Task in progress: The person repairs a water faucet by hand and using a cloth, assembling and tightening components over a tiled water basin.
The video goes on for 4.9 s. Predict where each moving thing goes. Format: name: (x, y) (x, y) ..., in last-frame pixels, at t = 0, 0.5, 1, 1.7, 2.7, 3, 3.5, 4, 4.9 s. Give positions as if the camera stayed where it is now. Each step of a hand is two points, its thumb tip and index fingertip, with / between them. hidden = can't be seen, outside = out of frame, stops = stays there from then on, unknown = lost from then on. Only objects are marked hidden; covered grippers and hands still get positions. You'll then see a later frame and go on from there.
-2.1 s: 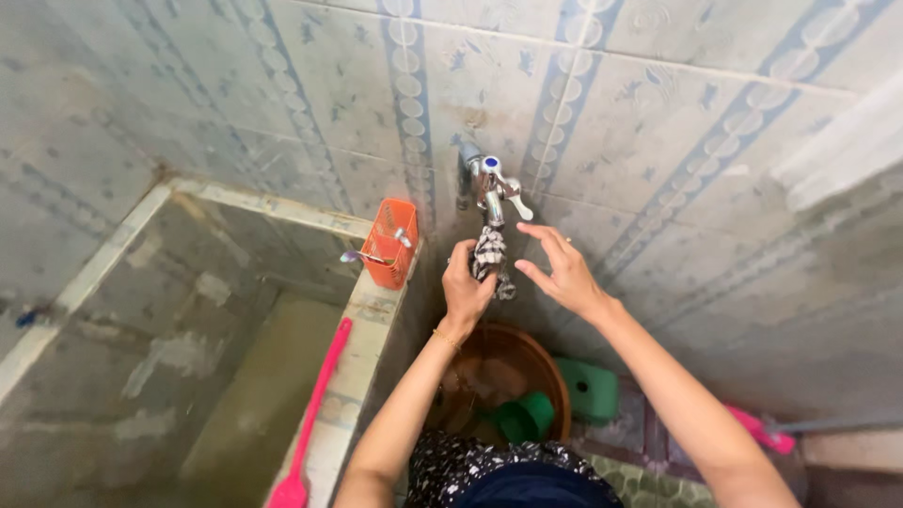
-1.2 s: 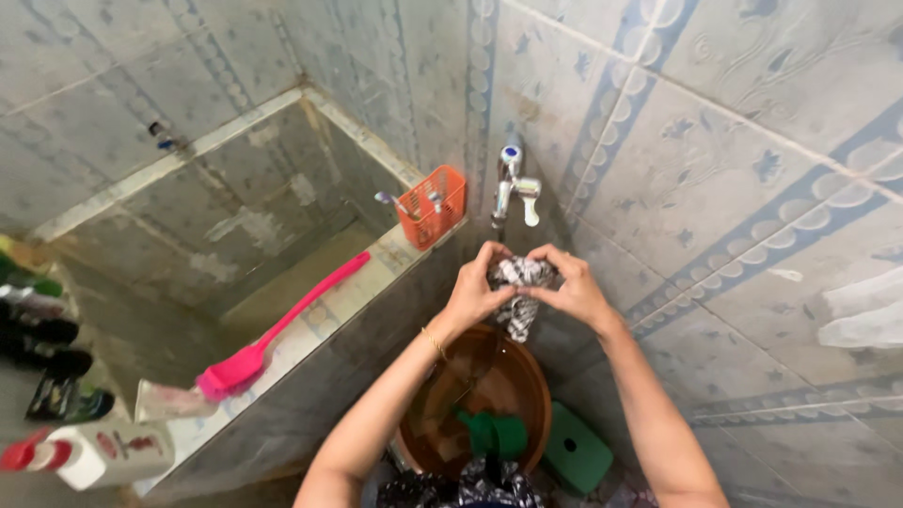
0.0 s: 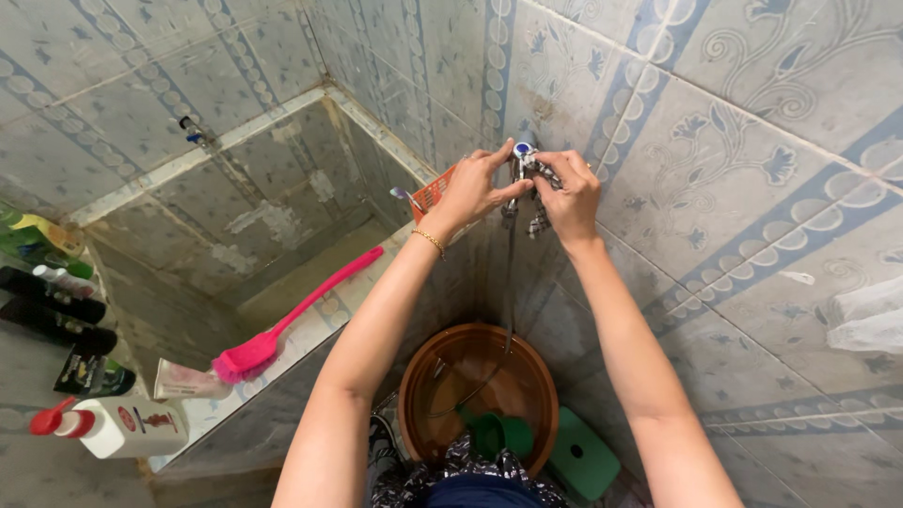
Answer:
black and white checkered cloth: (539, 183) (540, 188) (540, 187) (540, 186) (540, 181) (541, 182) (537, 197) (556, 179) (541, 217)
left hand: (530, 188)/(511, 137) (528, 190)/(507, 139) (526, 189)/(508, 138) (529, 189)/(509, 140) (527, 189)/(507, 141) (527, 190)/(507, 142) (526, 188)/(506, 140) (510, 212)/(504, 175) (512, 215)/(508, 179)
right hand: (537, 174)/(540, 157) (534, 178)/(535, 160) (530, 178)/(538, 163) (534, 172)/(541, 161) (533, 168)/(540, 157) (534, 169)/(541, 157) (527, 183)/(537, 169) (551, 160)/(571, 138) (535, 193)/(530, 179)

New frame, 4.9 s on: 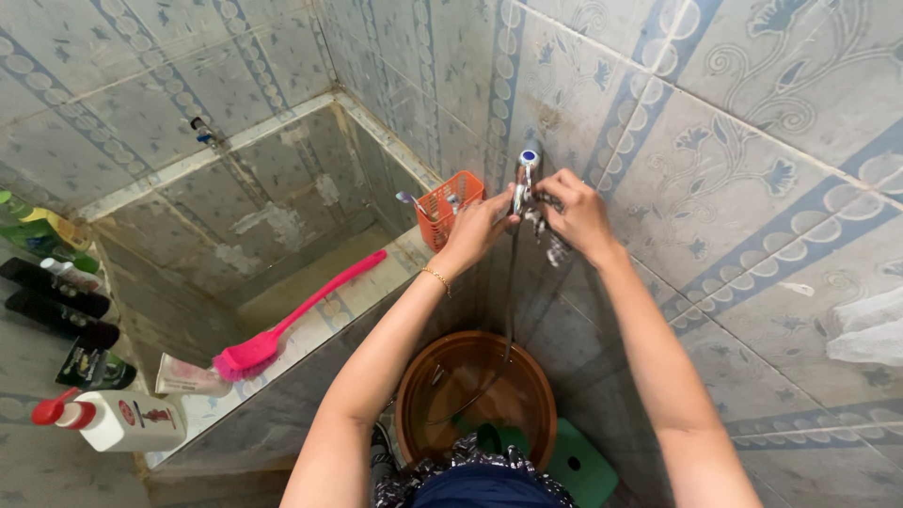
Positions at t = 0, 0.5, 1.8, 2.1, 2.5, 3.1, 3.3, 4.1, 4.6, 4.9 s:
black and white checkered cloth: (546, 226) (545, 225) (550, 202) (552, 190) (545, 212) (551, 191) (548, 191) (555, 193) (550, 198) (550, 189)
right hand: (540, 202)/(536, 188) (536, 205)/(544, 191) (546, 196)/(540, 176) (545, 178)/(543, 164) (545, 211)/(534, 198) (556, 181)/(546, 165) (540, 196)/(541, 177) (553, 177)/(546, 170) (541, 219)/(530, 203) (550, 189)/(547, 173)

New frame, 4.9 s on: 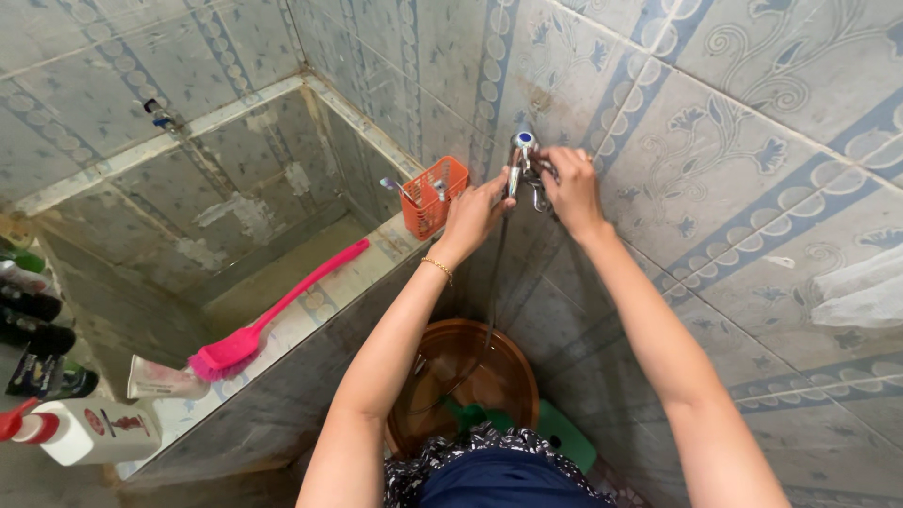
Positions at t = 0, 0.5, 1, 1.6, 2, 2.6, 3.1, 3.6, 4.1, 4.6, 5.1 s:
black and white checkered cloth: (543, 172) (539, 171) (539, 175) (542, 168) (543, 171) (542, 175) (545, 170) (547, 188) (545, 174) (549, 196) (536, 225)
right hand: (544, 172)/(541, 157) (541, 179)/(538, 165) (543, 179)/(537, 165) (544, 183)/(537, 168) (539, 189)/(532, 175) (541, 177)/(538, 161) (540, 187)/(533, 171) (543, 157)/(539, 149) (541, 198)/(530, 178) (546, 156)/(541, 152) (547, 195)/(530, 196)

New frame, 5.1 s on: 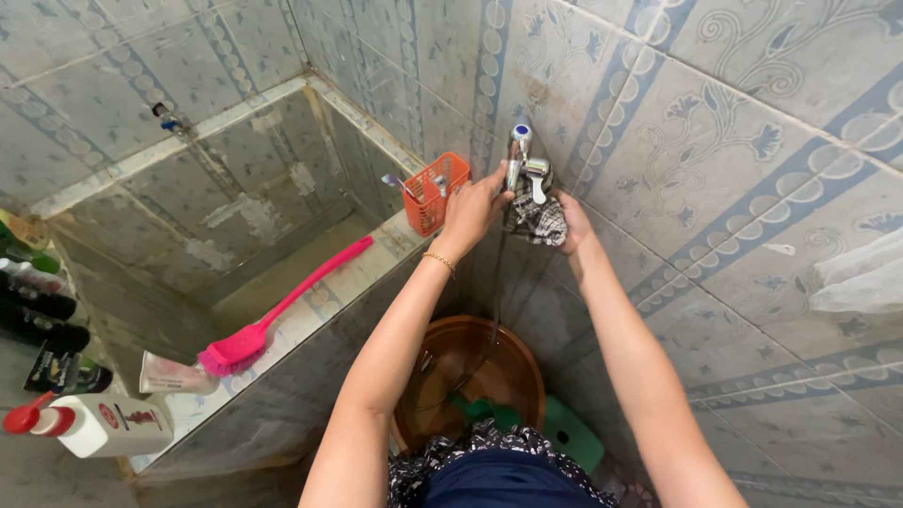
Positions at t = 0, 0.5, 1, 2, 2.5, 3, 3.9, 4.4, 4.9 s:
black and white checkered cloth: (538, 219) (536, 233) (573, 198) (567, 203) (554, 190) (549, 188) (551, 191) (562, 204) (555, 193)
left hand: (511, 197)/(503, 161) (513, 196)/(507, 162) (515, 197)/(509, 165) (521, 206)/(512, 169) (524, 205)/(515, 168) (525, 205)/(516, 170) (521, 229)/(514, 168) stops
right hand: (548, 189)/(531, 189) (552, 204)/(532, 203) (589, 181)/(589, 163) (583, 189)/(571, 166) (551, 192)/(545, 174) (547, 187)/(542, 170) (553, 198)/(537, 173) (560, 173)/(553, 159) (557, 209)/(534, 175)

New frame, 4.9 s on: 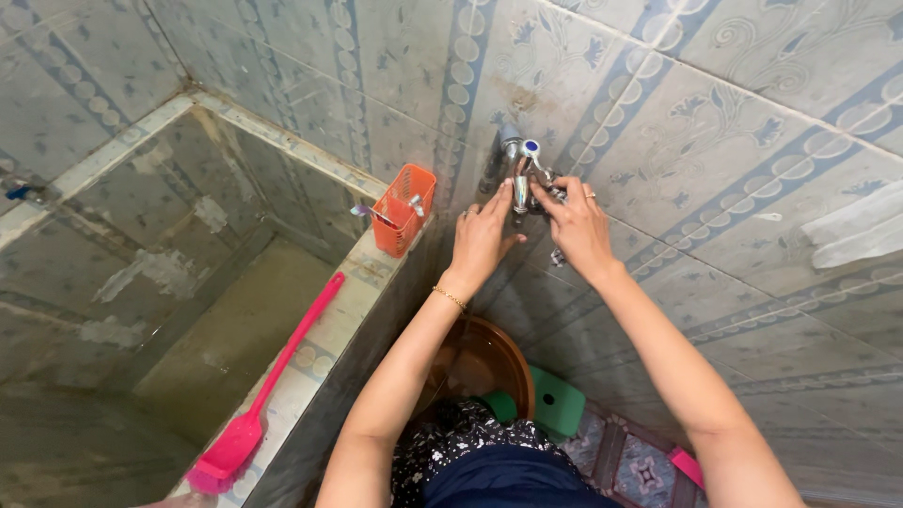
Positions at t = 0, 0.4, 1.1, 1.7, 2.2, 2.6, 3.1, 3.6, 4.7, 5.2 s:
right hand: (558, 214)/(531, 186) (554, 215)/(533, 197) (552, 182)/(543, 169) (557, 191)/(541, 177) (558, 214)/(530, 188) (554, 196)/(545, 175) (554, 177)/(542, 164) (544, 161)/(527, 157) (560, 214)/(532, 189) (562, 203)/(531, 188)

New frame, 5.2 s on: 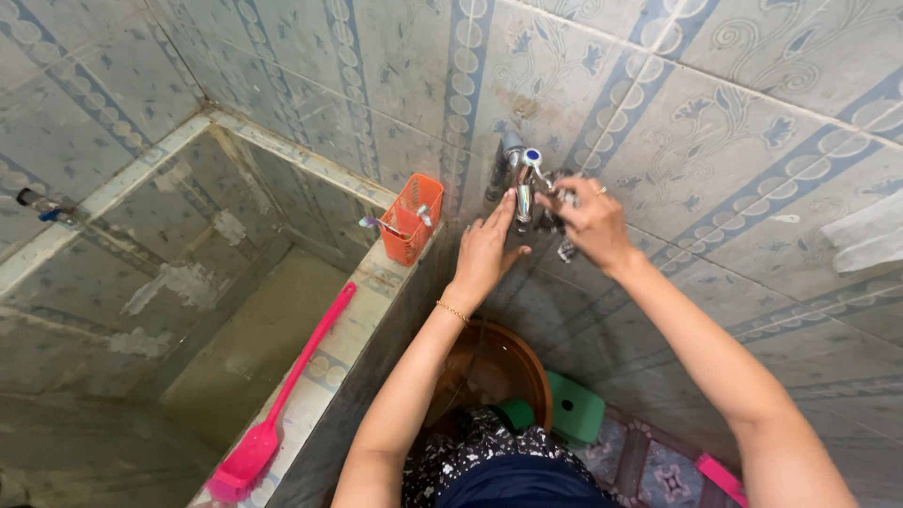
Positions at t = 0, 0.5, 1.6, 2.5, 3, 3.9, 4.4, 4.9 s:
black and white checkered cloth: (562, 212) (570, 209) (570, 244) (554, 248) (557, 243) (564, 250) (606, 270) (558, 204)
left hand: (523, 253)/(508, 189) (524, 253)/(508, 188) (524, 255)/(509, 191) (528, 261)/(513, 193) (529, 179)/(532, 154) (531, 176)/(535, 163) stops
right hand: (567, 210)/(535, 196) (548, 168)/(539, 166) (587, 227)/(564, 221) (568, 227)/(550, 203) (570, 203)/(560, 211) (573, 213)/(563, 212) (592, 241)/(607, 220) (549, 191)/(558, 168)

